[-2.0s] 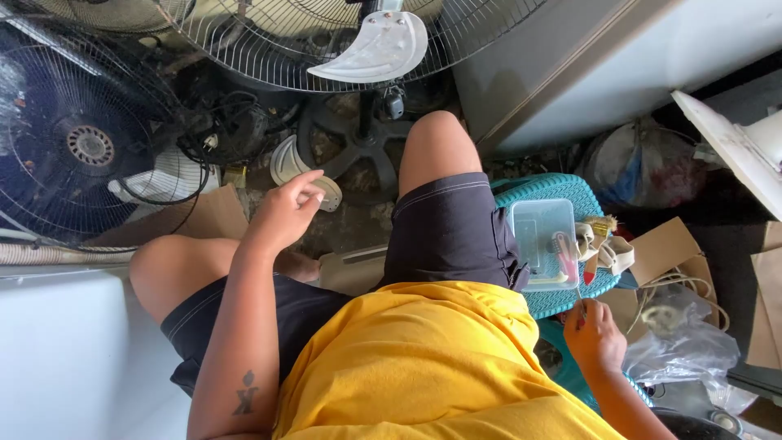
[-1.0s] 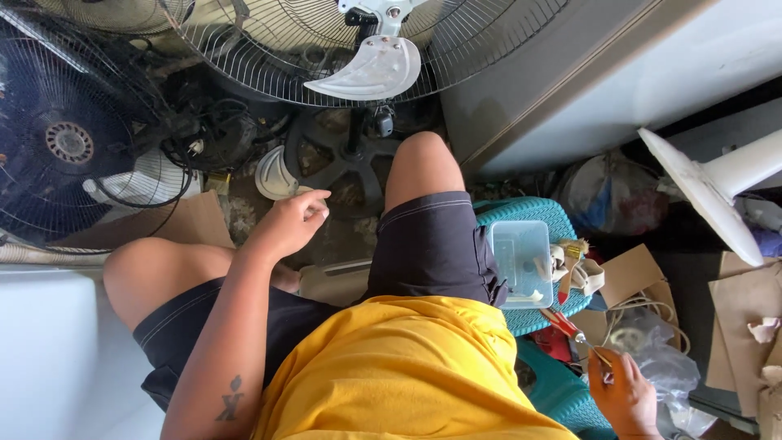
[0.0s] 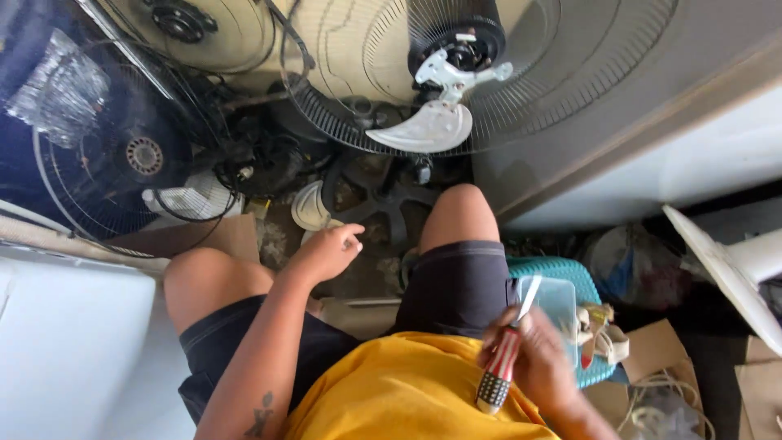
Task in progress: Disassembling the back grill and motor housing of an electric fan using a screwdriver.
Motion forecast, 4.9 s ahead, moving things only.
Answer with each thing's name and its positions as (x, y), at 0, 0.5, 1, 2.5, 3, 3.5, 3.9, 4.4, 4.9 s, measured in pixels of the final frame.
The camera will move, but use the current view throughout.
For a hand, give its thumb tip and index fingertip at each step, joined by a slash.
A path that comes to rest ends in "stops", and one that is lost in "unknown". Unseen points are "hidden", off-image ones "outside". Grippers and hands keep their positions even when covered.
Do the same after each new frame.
red flag-pattern screwdriver: (506, 352) (518, 178) (409, 169) (484, 129) (382, 206) (400, 189) (427, 172) (434, 175) (433, 178)
metal fan blade with hub bracket: (428, 127) (428, 127) (365, 92) (465, 123) (459, 40) (553, 89) (450, 42) (415, 125) (392, 117)
left hand: (358, 244)/(363, 229) (356, 225)/(359, 211) (350, 218)/(353, 208) (356, 227)/(356, 212) (351, 242)/(352, 227) (353, 245)/(348, 232) stops
right hand: (524, 319)/(502, 325) (495, 170)/(507, 167) (394, 178)/(410, 141) (472, 145)/(523, 110) (381, 225)/(373, 219) (395, 204)/(393, 197) (417, 183)/(415, 176) (422, 183)/(424, 180) (419, 185)/(420, 183)

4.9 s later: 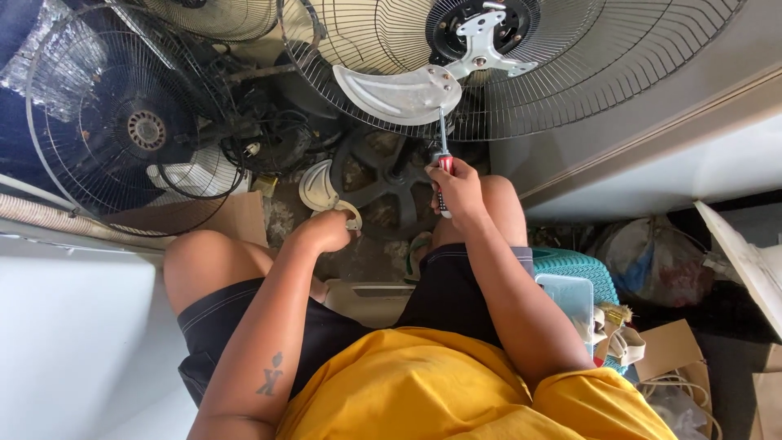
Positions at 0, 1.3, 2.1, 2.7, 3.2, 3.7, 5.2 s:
red flag-pattern screwdriver: (445, 164) (518, 105) (408, 201) (436, 164) (436, 165) (460, 152) (484, 120)
metal fan blade with hub bracket: (403, 95) (549, 83) (422, 38) (610, 49) (406, 103) (414, 105) (452, 115)
right hand: (430, 171)/(431, 169) (529, 110)/(575, 67) (408, 218)/(413, 214) (428, 179)/(429, 174) (429, 178)/(433, 179) (448, 157)/(448, 156) (467, 124)/(506, 91)

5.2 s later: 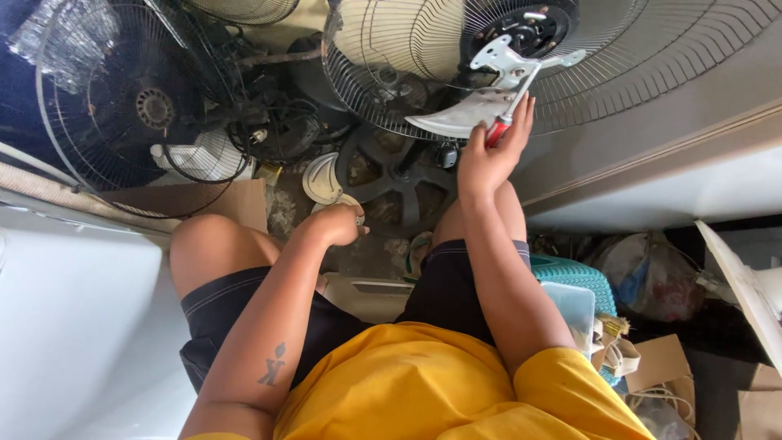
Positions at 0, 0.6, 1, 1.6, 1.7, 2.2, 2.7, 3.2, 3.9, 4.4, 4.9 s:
red flag-pattern screwdriver: (502, 122) (485, 144) (493, 147) (509, 141) (511, 141) (436, 177) (526, 128) (489, 140) (481, 149) (468, 162) (476, 158)
metal fan blade with hub bracket: (470, 115) (631, 58) (542, 30) (576, 99) (576, 100) (439, 108) (475, 117) (425, 105) (413, 67) (408, 83) (418, 98)
left hand: (367, 230)/(360, 217) (367, 232)/(360, 217) (366, 230)/(359, 216) (365, 231)/(360, 219) (366, 230)/(361, 217) (366, 230)/(360, 217) (375, 193)/(379, 185) (404, 128)/(396, 129) (382, 122)/(363, 83) (375, 125)/(367, 102) (373, 116)/(363, 97)
right hand: (484, 125)/(528, 95) (466, 146)/(469, 133) (476, 150)/(477, 142) (494, 147)/(493, 142) (495, 147)/(495, 143) (434, 193)/(434, 173) (514, 131)/(531, 101) (478, 149)/(481, 136) (468, 160)/(479, 141) (459, 174)/(475, 156) (469, 173)/(475, 156)

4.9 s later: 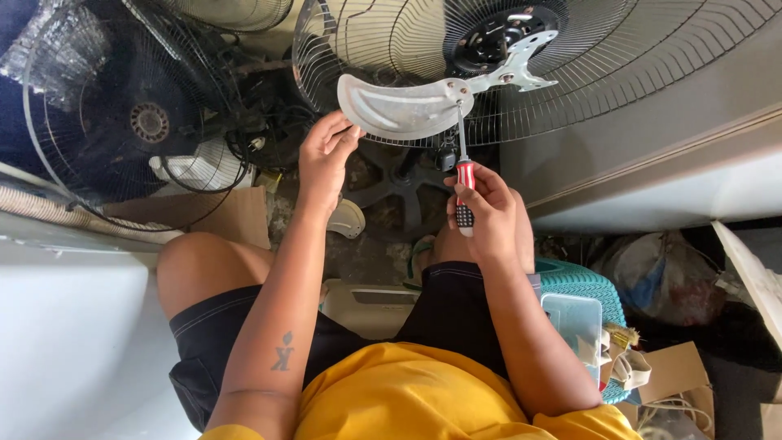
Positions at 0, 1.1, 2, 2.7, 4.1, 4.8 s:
red flag-pattern screwdriver: (464, 170) (469, 172) (472, 165) (475, 167) (478, 156) (474, 169)
left hand: (357, 129)/(347, 109) (356, 131)/(349, 119) (355, 129)/(353, 119) (356, 122)/(357, 123) (354, 126)/(359, 129) (344, 114)/(345, 115)
right hand: (458, 185)/(464, 168) (471, 178)/(468, 165) (484, 168)/(454, 160) (484, 157)/(459, 163) (466, 164)/(480, 166) (475, 185)/(484, 153)

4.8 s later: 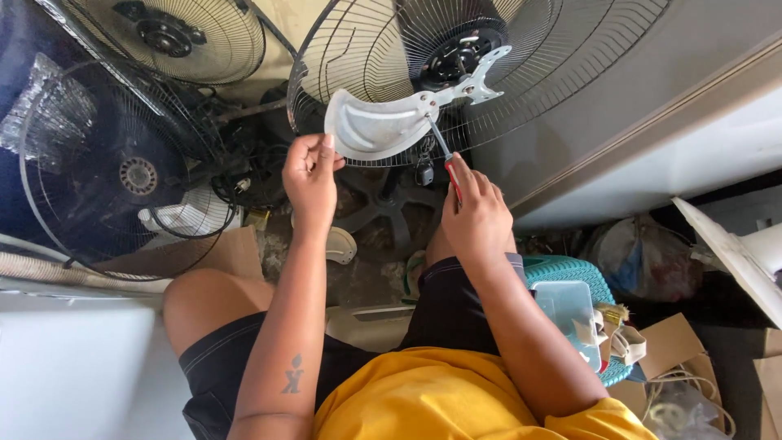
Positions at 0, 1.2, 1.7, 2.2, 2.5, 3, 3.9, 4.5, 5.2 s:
red flag-pattern screwdriver: (451, 172) (452, 151) (448, 157) (451, 153) (453, 163) (450, 161) (458, 156) stops
metal fan blade with hub bracket: (376, 127) (372, 112) stops
left hand: (328, 139)/(329, 140) (338, 144)/(321, 118) (342, 148)/(322, 117) (345, 152)/(322, 118) (347, 153)/(323, 117) (346, 155)/(321, 117) (346, 153)/(322, 118) (349, 152)/(320, 118) (341, 144)/(321, 112)
right hand: (455, 187)/(457, 157) (453, 186)/(464, 166) (452, 193)/(457, 169) (458, 188)/(461, 159) (451, 193)/(472, 156) (446, 198)/(465, 173) (457, 189)/(475, 165) (461, 187)/(480, 161) (480, 188)/(477, 167)

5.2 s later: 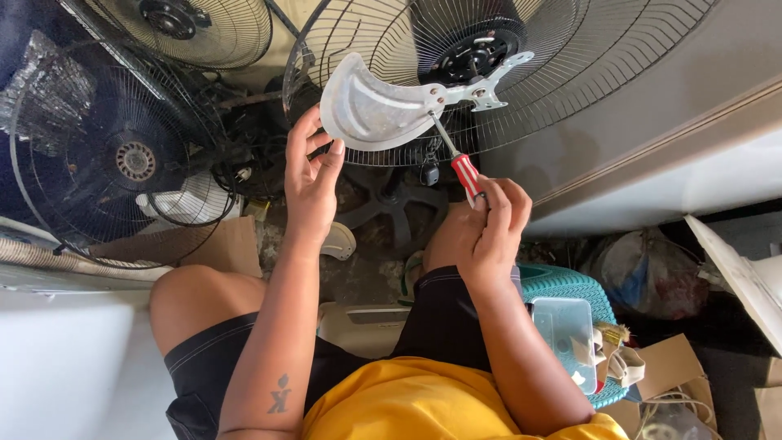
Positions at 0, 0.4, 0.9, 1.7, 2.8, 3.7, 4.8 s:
right hand: (483, 201)/(482, 178) (488, 200)/(500, 166) (462, 195)/(480, 172) (469, 197)/(477, 165) (469, 197)/(484, 169) (476, 192)/(508, 173) (462, 192)/(472, 176)

